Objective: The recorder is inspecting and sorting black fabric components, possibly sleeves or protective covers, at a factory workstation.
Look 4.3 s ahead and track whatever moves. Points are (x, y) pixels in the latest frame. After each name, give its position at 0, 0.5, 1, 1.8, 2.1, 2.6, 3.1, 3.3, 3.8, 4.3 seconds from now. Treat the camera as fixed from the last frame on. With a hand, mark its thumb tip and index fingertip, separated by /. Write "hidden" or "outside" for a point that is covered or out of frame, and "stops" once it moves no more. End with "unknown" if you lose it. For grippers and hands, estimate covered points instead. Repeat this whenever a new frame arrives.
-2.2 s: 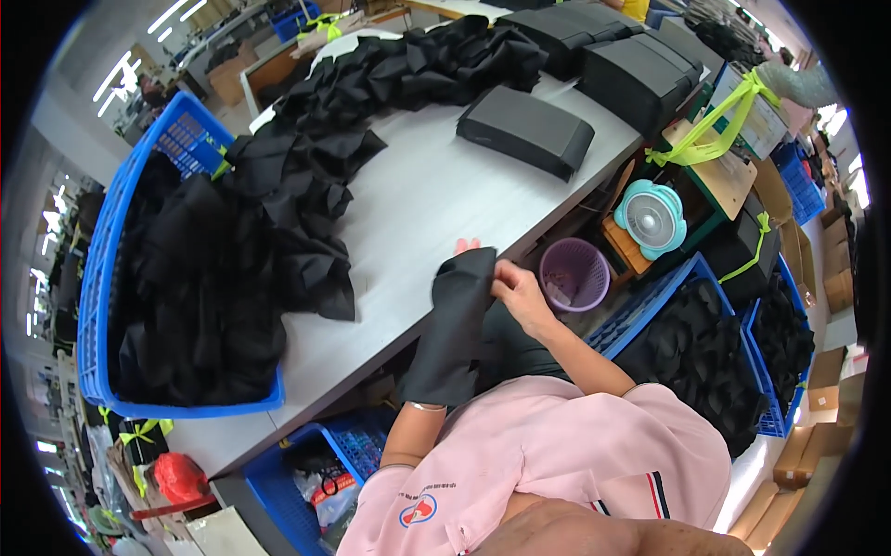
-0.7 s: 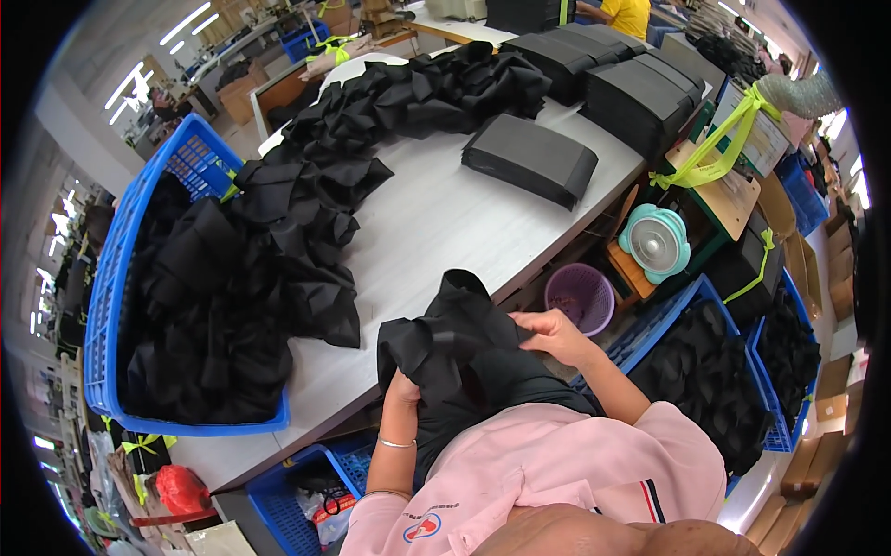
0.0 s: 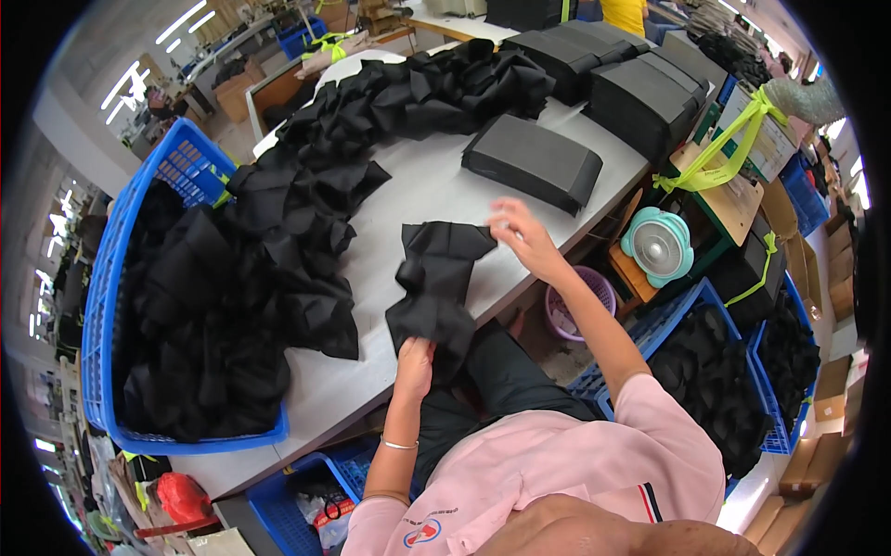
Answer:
black fabric sleeve: (436, 285) (422, 296) (441, 282) (440, 275) (413, 266) stops
left hand: (425, 325)/(434, 315) (396, 317)/(366, 299) (419, 315)/(434, 296) (421, 312)/(418, 303) (387, 306)/(385, 302) (388, 313)/(367, 294) (398, 315)/(376, 306) (428, 324)/(400, 314) (485, 335)/(468, 320) (507, 345)/(495, 328)
right hand: (491, 243)/(489, 237) (459, 323)/(464, 296) (454, 304)/(453, 293) (443, 320)/(433, 318) (474, 273)/(473, 258) (471, 268)/(479, 243) (551, 182)/(553, 168) (551, 178)/(554, 168) (548, 176)/(548, 167) (541, 177)/(542, 178)

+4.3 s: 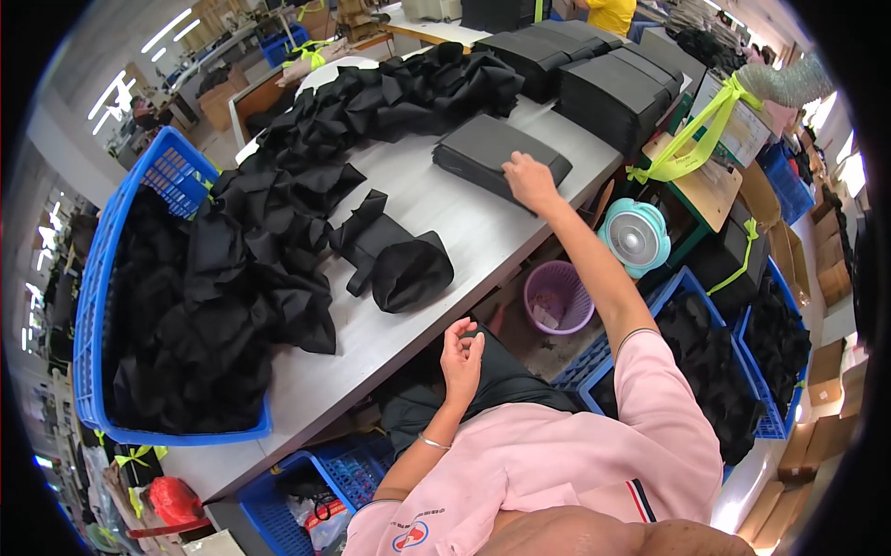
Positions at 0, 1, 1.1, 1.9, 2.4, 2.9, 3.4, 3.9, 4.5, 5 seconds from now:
black fabric sleeve: (390, 256) (390, 256) (390, 256) (390, 256) (383, 242) (434, 264) (440, 260) (435, 270) (431, 269) (438, 264)
dark gray insert panel: (504, 150) (498, 322) (490, 323) (467, 325) (446, 305) hidden hidden hidden hidden hidden
left hand: (481, 336)/(469, 320) (492, 321)/(524, 304) (498, 324)/(516, 308) (401, 319)/(393, 309) (392, 290)/(388, 269) (454, 338)/(475, 315) (453, 341)/(412, 310) (442, 346)/(437, 305) (441, 353)/(412, 316) (440, 345)/(445, 335)
right hand: (510, 172)/(512, 173) (521, 364)/(525, 370) (519, 363)/(523, 370) (501, 346)/(489, 328) (476, 330)/(470, 297) (449, 307)/(448, 302) (465, 267)/(445, 266) (465, 276)/(445, 274) (450, 279)/(430, 274) (443, 309)/(439, 293)

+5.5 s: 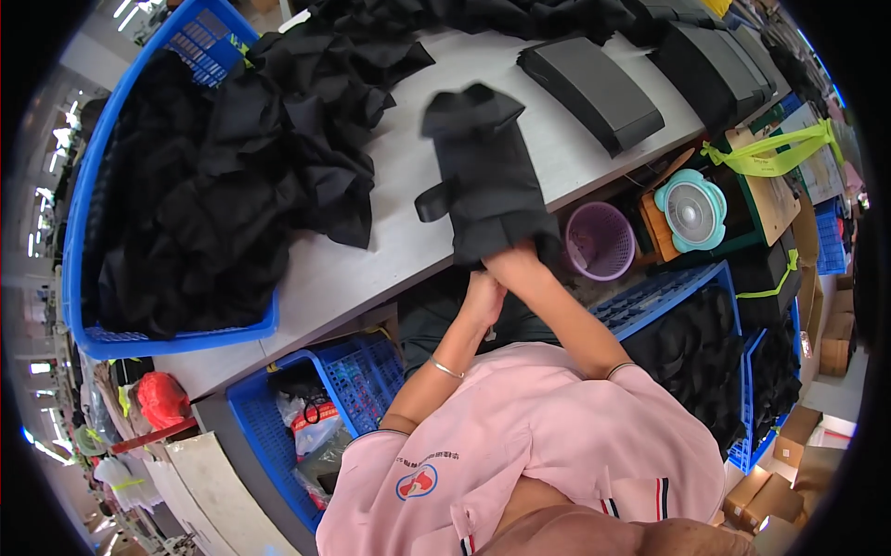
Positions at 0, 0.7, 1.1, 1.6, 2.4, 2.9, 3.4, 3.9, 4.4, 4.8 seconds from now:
black fabric sleeve: (489, 175) (496, 206) (473, 209) (575, 267) hidden hidden hidden hidden hidden hidden
black fabric sleeve: hidden hidden hidden hidden hidden (348, 118) (451, 131) (469, 168) (514, 206) (532, 250)
left hand: (504, 262)/(512, 255) (503, 213)/(511, 191) (447, 201)/(461, 154) (464, 192)/(443, 158) (459, 211)/(452, 188) (386, 133)/(374, 120) (459, 188)/(430, 160) (478, 184)/(471, 173) (570, 308)/(565, 304) (516, 237)/(490, 183)
right hand: (470, 230)/(474, 211) (479, 276)/(484, 269) (548, 274)/(572, 247) (600, 294)/(601, 284) (643, 477)/(643, 488) (618, 285)/(636, 268) (498, 213)/(520, 166) (509, 213)/(505, 195) (497, 219)/(495, 206) (508, 208)/(507, 199)

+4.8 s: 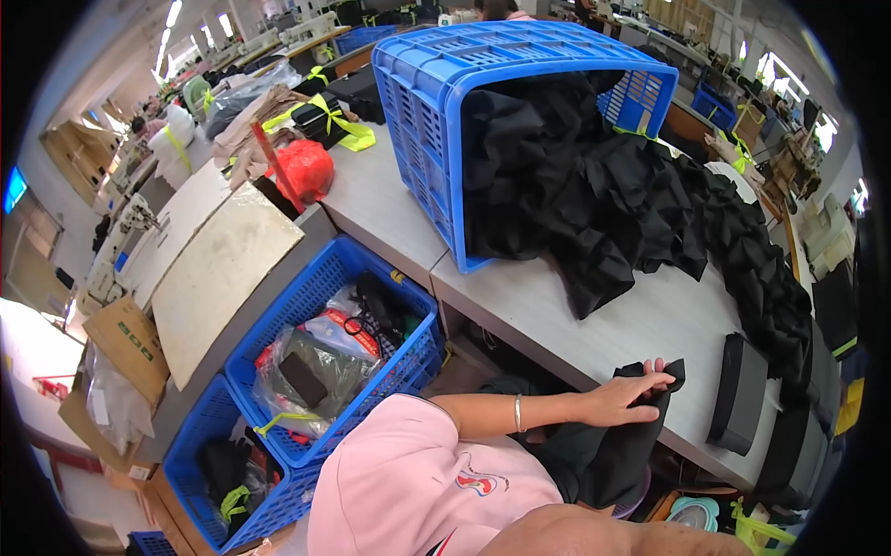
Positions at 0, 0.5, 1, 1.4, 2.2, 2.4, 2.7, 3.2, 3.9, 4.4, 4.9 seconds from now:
black fabric sleeve: (629, 434) (672, 424) (613, 369) (615, 413) (594, 442) (562, 425) (564, 400) (583, 400) (594, 399) (644, 358) (675, 357)
left hand: (653, 415)/(670, 377) (628, 459)/(630, 450) (635, 304)/(634, 310) (644, 377)/(641, 383) (617, 428)/(626, 442) (663, 389)/(658, 383) (611, 354)/(614, 348) (614, 396)/(627, 387) (612, 413)/(627, 394) (610, 372)/(614, 364) (641, 340)/(641, 335)
right hand: (639, 400)/(642, 396) (673, 389)/(665, 387) (572, 425)/(575, 417) (632, 409)/(648, 403) (545, 396)/(536, 403) (544, 409)/(541, 406) (602, 424)/(635, 418) (626, 430)/(622, 417) (625, 416)/(650, 404) (700, 376)/(704, 372) (667, 388)/(658, 376)

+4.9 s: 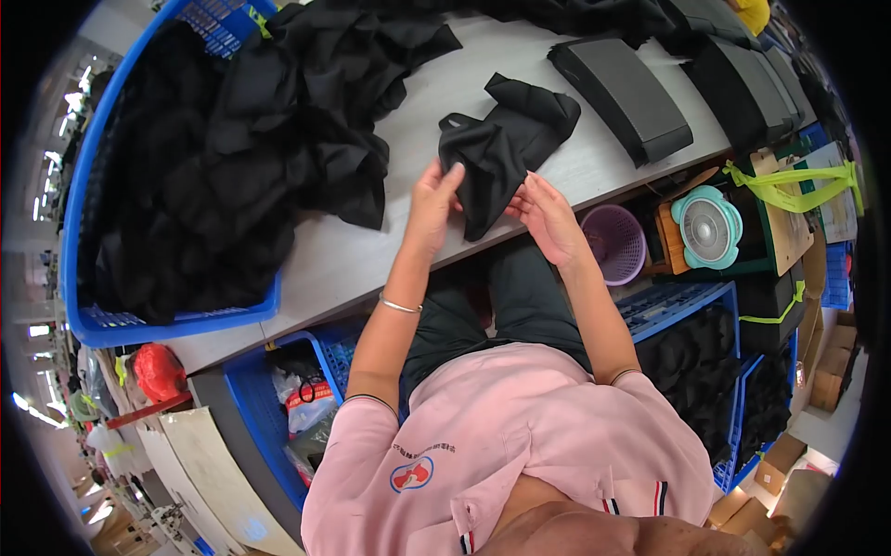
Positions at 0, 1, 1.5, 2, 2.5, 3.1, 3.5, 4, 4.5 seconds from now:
black fabric sleeve: (505, 146) (499, 163) (499, 145) (489, 139) (486, 141) (486, 141) (486, 141) (486, 122) (524, 160)
dark gray insert panel: (628, 95) (628, 95) (628, 95) (628, 95) (631, 85) (569, 263) (548, 258) (543, 254) hidden
left hand: (457, 170)/(455, 160) (481, 191)/(467, 190) (448, 180)/(437, 179) (462, 193)/(449, 175) (470, 205)/(441, 187) (555, 256)/(591, 260) (561, 262)/(569, 246) (475, 197)/(483, 156) (535, 250)/(568, 233)
right hand: (532, 180)/(512, 177) (536, 195)/(531, 183) (546, 176)/(553, 163) (548, 168)/(568, 138) (637, 112)/(640, 111) (569, 313)/(574, 310) (571, 298)/(589, 268) (561, 274)/(563, 244) (527, 217)/(533, 203)

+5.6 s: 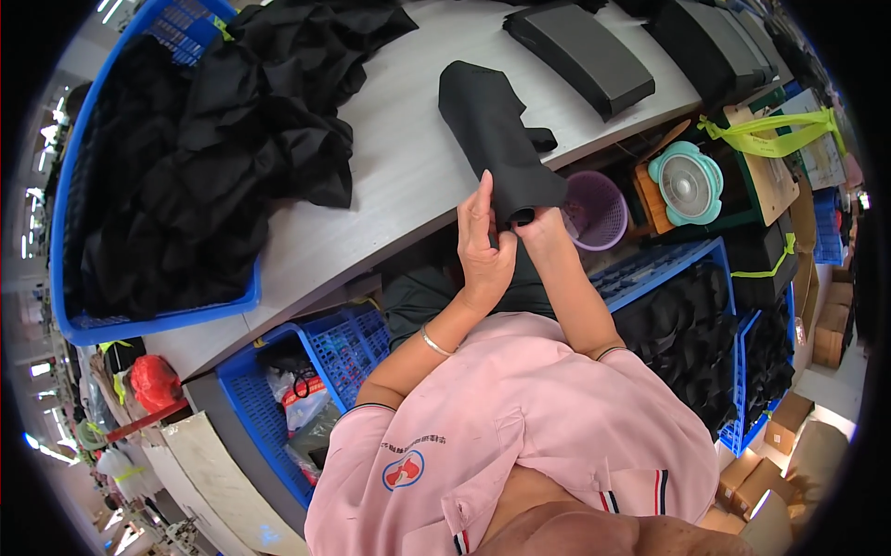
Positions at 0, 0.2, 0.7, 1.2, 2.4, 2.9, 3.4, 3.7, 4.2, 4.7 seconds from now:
black fabric sleeve: (498, 143) (498, 143) (499, 122) (488, 139) (455, 193) (488, 203) (653, 391) hidden hidden hidden
black fabric sleeve: (317, 164) (317, 164) (317, 164) (317, 164) (317, 164) (317, 164) (317, 164) (317, 164) (313, 158) (381, 184)
left hand: (499, 232)/(487, 175) (501, 232)/(485, 175) (474, 218)/(467, 189) (463, 206)/(481, 204) (482, 178)/(482, 148) (490, 185)/(480, 140) (406, 151)/(399, 135) (425, 165)/(422, 151) (331, 176)/(299, 170) (400, 225)/(373, 207)
right hand: (531, 160)/(505, 147) (529, 160)/(505, 147) (501, 158)/(505, 146) (477, 177)/(474, 162) (479, 273)/(474, 249) (516, 237)/(518, 225) (619, 405)/(633, 405) (621, 422)/(633, 430) (595, 253)/(607, 235) (458, 188)/(441, 174)

